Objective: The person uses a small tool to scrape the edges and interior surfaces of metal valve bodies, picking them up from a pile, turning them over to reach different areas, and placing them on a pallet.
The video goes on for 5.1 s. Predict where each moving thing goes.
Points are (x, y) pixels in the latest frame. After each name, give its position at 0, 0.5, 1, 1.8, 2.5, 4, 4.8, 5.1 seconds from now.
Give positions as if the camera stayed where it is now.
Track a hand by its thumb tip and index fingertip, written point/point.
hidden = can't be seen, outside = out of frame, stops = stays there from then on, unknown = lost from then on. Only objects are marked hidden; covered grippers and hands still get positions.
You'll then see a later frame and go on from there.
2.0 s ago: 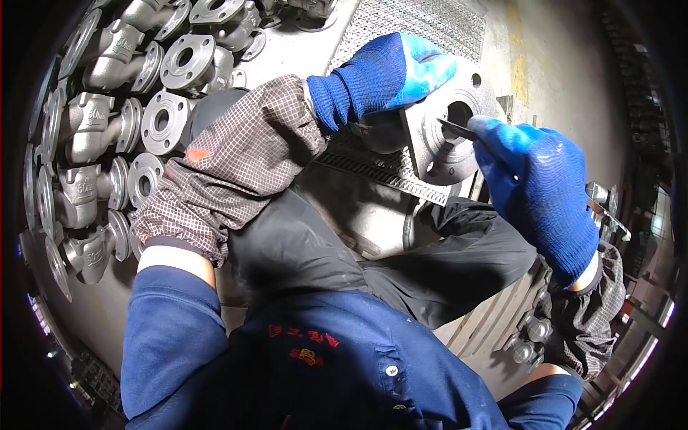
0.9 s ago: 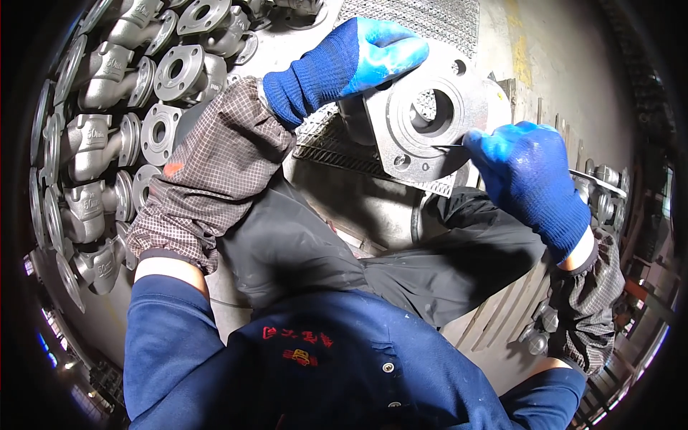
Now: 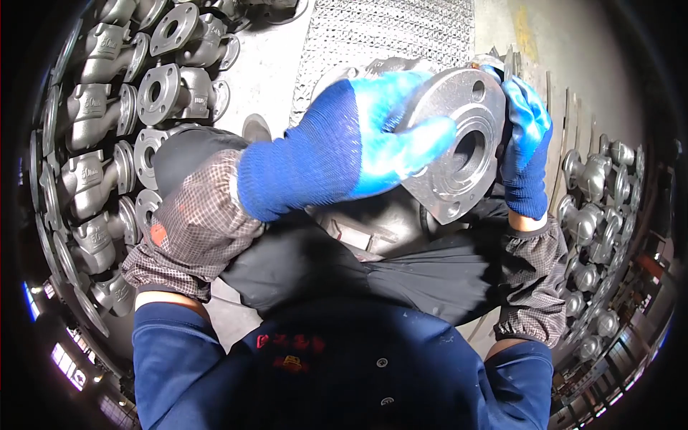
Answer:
cast metal flanged valve body: (441, 134) (362, 125) (293, 108) (318, 90) (295, 100) (315, 99) (337, 111) (313, 108)
thin metal scraper blade: (509, 69) (431, 86) (359, 41) (423, 134) (405, 180) hidden (530, 129) (296, 152)
pencil die grinder with black hose: hidden hidden hidden hidden hidden hidden (529, 134) (273, 137)
left hand: (444, 139)/(442, 79) (341, 104)/(325, 32) (283, 102)/(257, 50) (258, 133)/(220, 71) (227, 129)/(199, 69) (231, 86)/(229, 18) (310, 87)/(286, 23) (271, 127)/(283, 67)
right hand: (504, 102)/(498, 73) (434, 113)/(430, 82) (347, 65)/(357, 31) (423, 102)/(409, 105) (413, 117)/(396, 129) (443, 154)/(440, 159) (512, 146)/(495, 129) (284, 203)/(290, 185)

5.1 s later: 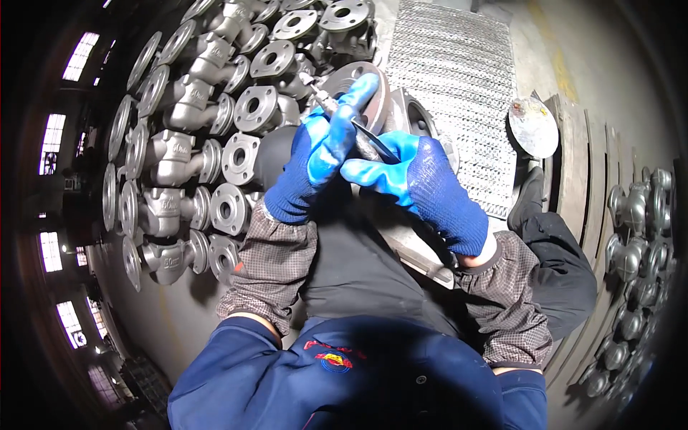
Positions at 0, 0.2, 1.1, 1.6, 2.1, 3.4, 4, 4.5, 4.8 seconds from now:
cast metal flanged valve body: (387, 113) (388, 128) (393, 146) (380, 122) (375, 113) stops
thin metal scraper blade: (374, 140) (403, 140) (516, 147) (433, 119) (417, 113) (418, 116) (418, 117) (424, 121) (430, 121)
pencil die grinder with black hose: (360, 127) (359, 163) (492, 134) (429, 114) (410, 108) (411, 109) (412, 109) (417, 110) (422, 110)
left hand: (360, 117)/(368, 88) (356, 125)/(370, 100) (380, 146)/(370, 91) (337, 77)/(326, 52) (335, 81)/(334, 55) (336, 80)/(328, 51) (336, 78)/(326, 54) stops
right hand: (362, 171)/(366, 169) (370, 170)/(356, 178) (498, 148)/(471, 149) (443, 128)/(432, 111) (431, 114)/(419, 105) (429, 115)/(428, 110) (426, 116)/(429, 112) (436, 123)/(440, 121) (441, 122)/(443, 120)

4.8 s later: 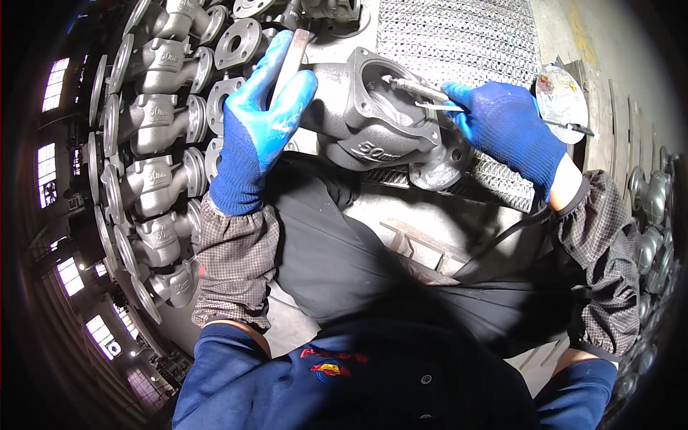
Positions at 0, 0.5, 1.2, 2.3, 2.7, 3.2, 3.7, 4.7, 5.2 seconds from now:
cast metal flanged valve body: (374, 115) (372, 114) (371, 113) (416, 147) (424, 119) (392, 99) (432, 103) (463, 102) (487, 99)
thin metal scraper blade: (443, 106) (436, 102) (438, 102) (519, 164) (521, 144) (499, 128) (553, 145) (398, 161) (446, 155)
pencil die grinder with black hose: (432, 92) (429, 89) (428, 87) (511, 190) (520, 170) (492, 148) (569, 174) (398, 158) (460, 130)
left hand: (311, 77)/(290, 42) (310, 82)/(288, 40) (307, 80)/(283, 40) (363, 117)/(326, 44) (393, 98)/(356, 21) (320, 66)/(299, 39) (323, 71)/(346, 33) (401, 87)/(407, 28) (422, 87)/(410, 29)
right hand: (457, 109)/(460, 103) (451, 103)/(456, 96) (451, 104)/(455, 96) (501, 148)/(492, 151) (504, 141)/(489, 141) (485, 127)/(474, 122) (503, 144)/(484, 124) (388, 173)/(399, 174) (436, 157)/(441, 143)

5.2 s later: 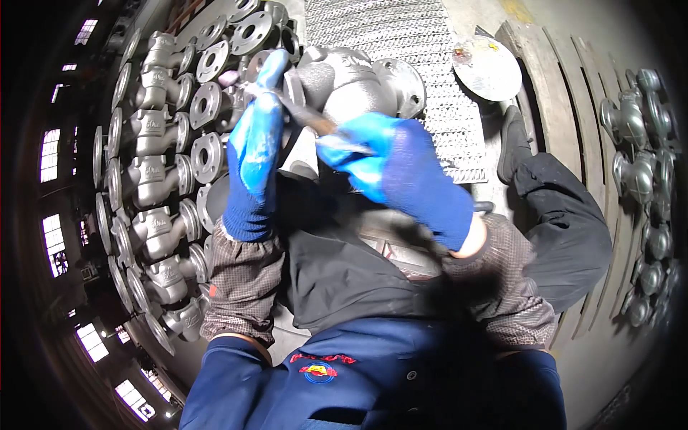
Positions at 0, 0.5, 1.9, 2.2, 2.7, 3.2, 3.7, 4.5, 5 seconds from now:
cast metal flanged valve body: (346, 86) (334, 95) (318, 141) (305, 136) (305, 121) (301, 137) (297, 136) (353, 140) (318, 152)
thin metal scraper blade: (344, 144) (458, 113) (426, 162) (423, 175) (421, 159) (420, 175) (447, 153) (421, 75) (387, 67)
pencil die grinder with black hose: (306, 116) (434, 97) (382, 117) stops
left hand: (276, 100)/(277, 64) (282, 93)/(263, 56) (274, 163)/(244, 103) (245, 141)/(221, 102) (252, 135)/(229, 107) (243, 144)/(221, 113) (247, 132)/(244, 107) (358, 220)/(394, 188) (279, 150)/(273, 125)
right hand: (333, 148)/(338, 136) (458, 118)/(462, 106) (406, 111)/(404, 136) (409, 109)/(396, 123) (406, 95)/(394, 110) (407, 102)/(398, 121) (437, 65)/(418, 80) (402, 107)/(393, 100) (358, 102)/(352, 93)

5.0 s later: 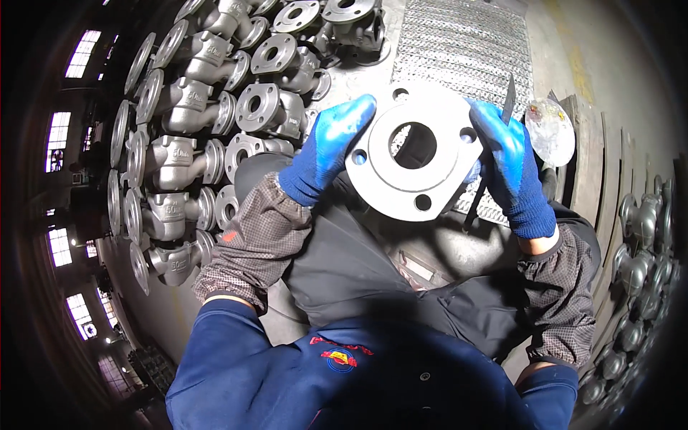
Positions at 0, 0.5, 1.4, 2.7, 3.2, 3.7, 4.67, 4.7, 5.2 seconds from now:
cast metal flanged valve body: (414, 148) (439, 149) (456, 167) (419, 145) (391, 134) (385, 150) (386, 156) (388, 157) (409, 134)
thin metal scraper blade: (507, 107) (522, 111) (558, 182) (457, 224) (452, 199) (441, 220) (453, 238) (456, 237) (452, 228)
left hand: (373, 129)/(377, 103) (415, 114)/(415, 113) (395, 113)/(411, 126) (399, 169)/(393, 84) (346, 111)/(313, 88) (342, 121)/(315, 90) (350, 109)/(327, 76) (349, 109)/(333, 73) (368, 145)/(352, 73)
right hand: (474, 123)/(465, 111) (506, 107)/(490, 103) (536, 180)/(541, 159) (466, 177)/(471, 165) (487, 142)/(474, 133) (473, 153)/(458, 148) (475, 166)/(461, 173) (478, 163)/(462, 173) (487, 164)/(474, 176)

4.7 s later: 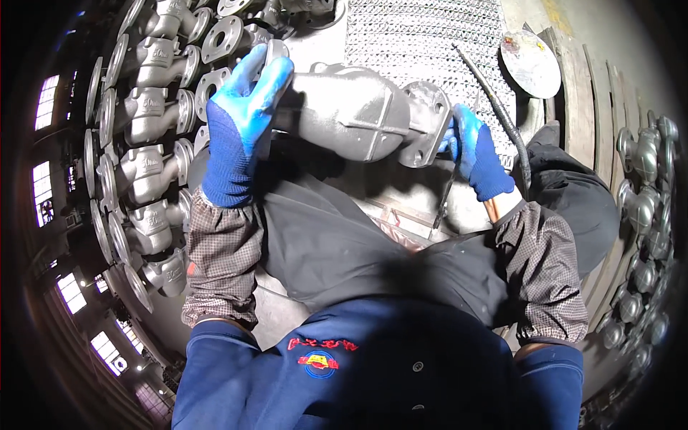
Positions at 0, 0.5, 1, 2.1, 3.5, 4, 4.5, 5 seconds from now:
cast metal flanged valve body: (355, 113) (372, 84) (364, 103) (380, 92) (379, 89) stops
thin metal scraper blade: (448, 188) (443, 179) (452, 189) (526, 105) (522, 107) (551, 111) (553, 112) (544, 102)
left hand: (294, 68)/(270, 36) (323, 102)/(290, 30) (306, 84)/(275, 46) (326, 58)/(295, 21) (318, 52)/(290, 24) (320, 51)/(287, 19) stops
right hand: (459, 105)/(444, 118) (470, 105)/(457, 119) (454, 133)/(454, 111) (533, 135)/(535, 108) (539, 135)/(527, 109) (560, 129)/(554, 114) (562, 127)/(558, 114) (557, 120)/(551, 106)

